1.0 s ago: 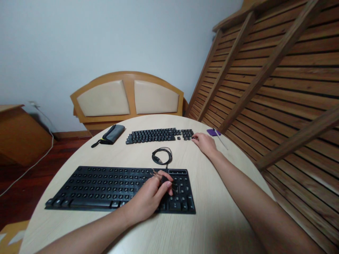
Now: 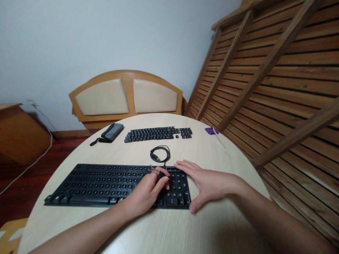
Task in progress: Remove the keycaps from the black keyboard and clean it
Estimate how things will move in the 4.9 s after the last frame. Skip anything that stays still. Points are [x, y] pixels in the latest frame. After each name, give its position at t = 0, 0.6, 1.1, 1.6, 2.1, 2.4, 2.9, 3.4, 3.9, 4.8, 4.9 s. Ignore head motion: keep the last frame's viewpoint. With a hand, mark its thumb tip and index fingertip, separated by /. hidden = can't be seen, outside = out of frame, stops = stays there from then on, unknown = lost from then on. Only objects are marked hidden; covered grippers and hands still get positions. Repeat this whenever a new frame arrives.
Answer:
black keyboard: [122, 186] [110, 189] stops
long black keycap: hidden hidden hidden hidden [181, 184] [196, 148] [194, 136] stops
left hand: [167, 175]/[169, 183] [167, 179]/[168, 184] [172, 185]/[170, 191] [166, 177]/[170, 183] [163, 170]/[167, 175] [164, 172]/[168, 177] [164, 172]/[168, 178] [164, 172]/[168, 178] [164, 172]/[168, 177] [163, 176]/[163, 181] [164, 180]/[165, 184]
right hand: [193, 214]/[175, 165] [176, 217]/[164, 175] [175, 216]/[173, 195] [175, 212]/[175, 197] [180, 195]/[178, 181] [194, 153]/[194, 147] [193, 140]/[193, 136] [193, 139]/[192, 135] [193, 139]/[192, 135] [175, 204]/[175, 197] [174, 215]/[174, 199]

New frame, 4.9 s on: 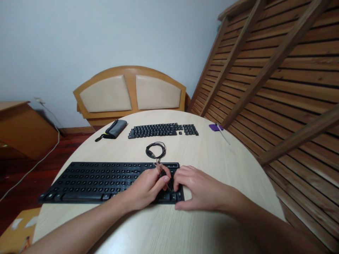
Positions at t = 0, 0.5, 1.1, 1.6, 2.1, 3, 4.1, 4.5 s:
wire keycap puller with black handle: [163, 174] [165, 176] [167, 176] [168, 175] [166, 179] [166, 184] [162, 171] [158, 163]
long black keycap: hidden hidden hidden hidden hidden hidden [181, 195] [188, 156]
left hand: [167, 175]/[169, 180] [168, 175]/[171, 184] [171, 178]/[170, 189] [172, 177]/[169, 189] [172, 182]/[172, 189] [172, 189]/[176, 195] [171, 172]/[169, 177] [164, 162]/[164, 166]
right hand: [177, 209]/[178, 194] [176, 210]/[178, 195] [175, 205]/[179, 196] [176, 205]/[181, 197] [176, 204]/[181, 198] [175, 203]/[180, 198] [178, 201]/[177, 198] [189, 160]/[188, 158]

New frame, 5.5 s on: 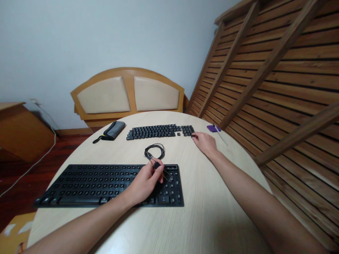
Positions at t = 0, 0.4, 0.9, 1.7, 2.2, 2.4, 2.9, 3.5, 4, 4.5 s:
wire keycap puller with black handle: [157, 166] [157, 166] [157, 171] [155, 180] [154, 182] [149, 173] [149, 180] [149, 176] [148, 167] [149, 168]
wide black keycap: [164, 200] [164, 200] [164, 200] hidden hidden hidden hidden [166, 197] [178, 151] [187, 139]
left hand: [163, 165]/[163, 169] [163, 164]/[163, 168] [161, 169]/[162, 174] [161, 186]/[159, 188] [164, 193]/[157, 193] [158, 177]/[154, 178] [161, 187]/[153, 188] [161, 186]/[155, 186] [159, 163]/[154, 171] [159, 165]/[154, 172]
right hand: [194, 138]/[192, 135] [194, 137]/[192, 135] [188, 143]/[188, 145] [163, 209]/[170, 199] [161, 206]/[167, 199] [161, 205]/[165, 199] [161, 205]/[167, 199] [162, 203]/[169, 197] [176, 155]/[178, 153] [187, 140]/[185, 139]

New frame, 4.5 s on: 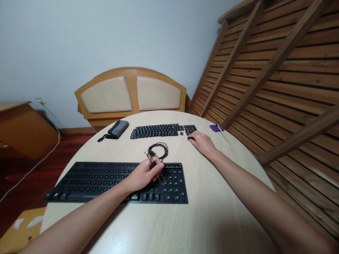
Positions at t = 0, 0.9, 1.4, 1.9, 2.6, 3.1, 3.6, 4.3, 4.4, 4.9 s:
black keyboard: [120, 182] [120, 182] [120, 183] [165, 184] [207, 176] [206, 173] stops
wire keycap puller with black handle: [154, 166] [153, 165] [146, 157] [144, 156] [153, 152] [147, 156] [141, 161] [149, 161] [149, 160] [154, 161]
left hand: [164, 163]/[158, 170] [164, 161]/[159, 170] [156, 150]/[154, 161] [153, 148]/[151, 160] [160, 151]/[161, 155] [150, 156]/[153, 162] [146, 166]/[144, 169] [149, 162]/[146, 166] [148, 159]/[144, 162] [151, 185]/[149, 174]
right hand: [190, 139]/[188, 138] [189, 139]/[187, 136] [168, 178]/[161, 169] [209, 177]/[198, 167] [214, 182]/[204, 160] [186, 193]/[177, 160] [148, 183]/[150, 177] [147, 170]/[150, 172] [146, 169]/[148, 170] [148, 168]/[151, 161]

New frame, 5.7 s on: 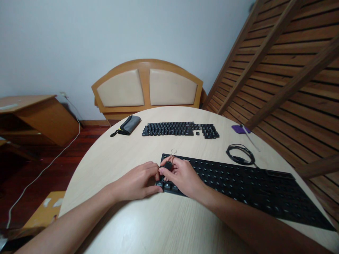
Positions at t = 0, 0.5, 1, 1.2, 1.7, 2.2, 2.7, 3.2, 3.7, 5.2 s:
wire keycap puller with black handle: [168, 167] [169, 166] [170, 163] [170, 164] [173, 159] [172, 160] [172, 161] [172, 161] [174, 161] [181, 171]
small black keycap: [160, 186] [160, 186] [160, 186] [160, 178] [150, 155] [145, 137] stops
left hand: [163, 190]/[157, 185] [162, 188]/[157, 184] [162, 187]/[159, 188] [162, 187]/[160, 187] [151, 157]/[151, 155] [146, 139]/[144, 138] [143, 139]/[142, 137] [142, 139]/[142, 137] [157, 167]/[159, 163] [170, 192]/[164, 186]
right hand: [160, 169]/[160, 167] [159, 167]/[160, 173] [159, 165]/[162, 165] [159, 163]/[163, 163] [163, 157]/[166, 160] [161, 160]/[164, 161] [161, 161]/[164, 162] [161, 160]/[164, 162] [164, 162]/[165, 162] [171, 167]/[173, 178]

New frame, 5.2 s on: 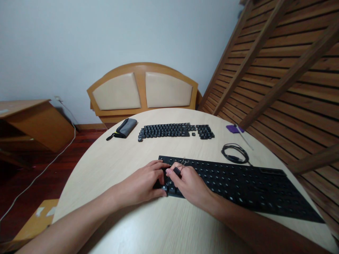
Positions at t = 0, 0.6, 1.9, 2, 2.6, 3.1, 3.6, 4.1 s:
wire keycap puller with black handle: [177, 172] [176, 174] [180, 167] [180, 168] [180, 167] [183, 166] [184, 169] [184, 170]
small black keycap: [165, 189] [165, 189] [145, 138] stops
left hand: [167, 194]/[161, 188] [167, 195]/[163, 187] [148, 139]/[149, 136] [147, 139]/[149, 137] [145, 141]/[146, 139] [149, 142]/[150, 140] [171, 199]/[171, 179] [174, 198]/[170, 185]
right hand: [167, 169]/[169, 180] [166, 171]/[167, 180] [169, 163]/[170, 173] [169, 163]/[170, 173] [168, 164]/[171, 174] [172, 163]/[172, 172] [175, 169]/[176, 177] [175, 172]/[175, 178]

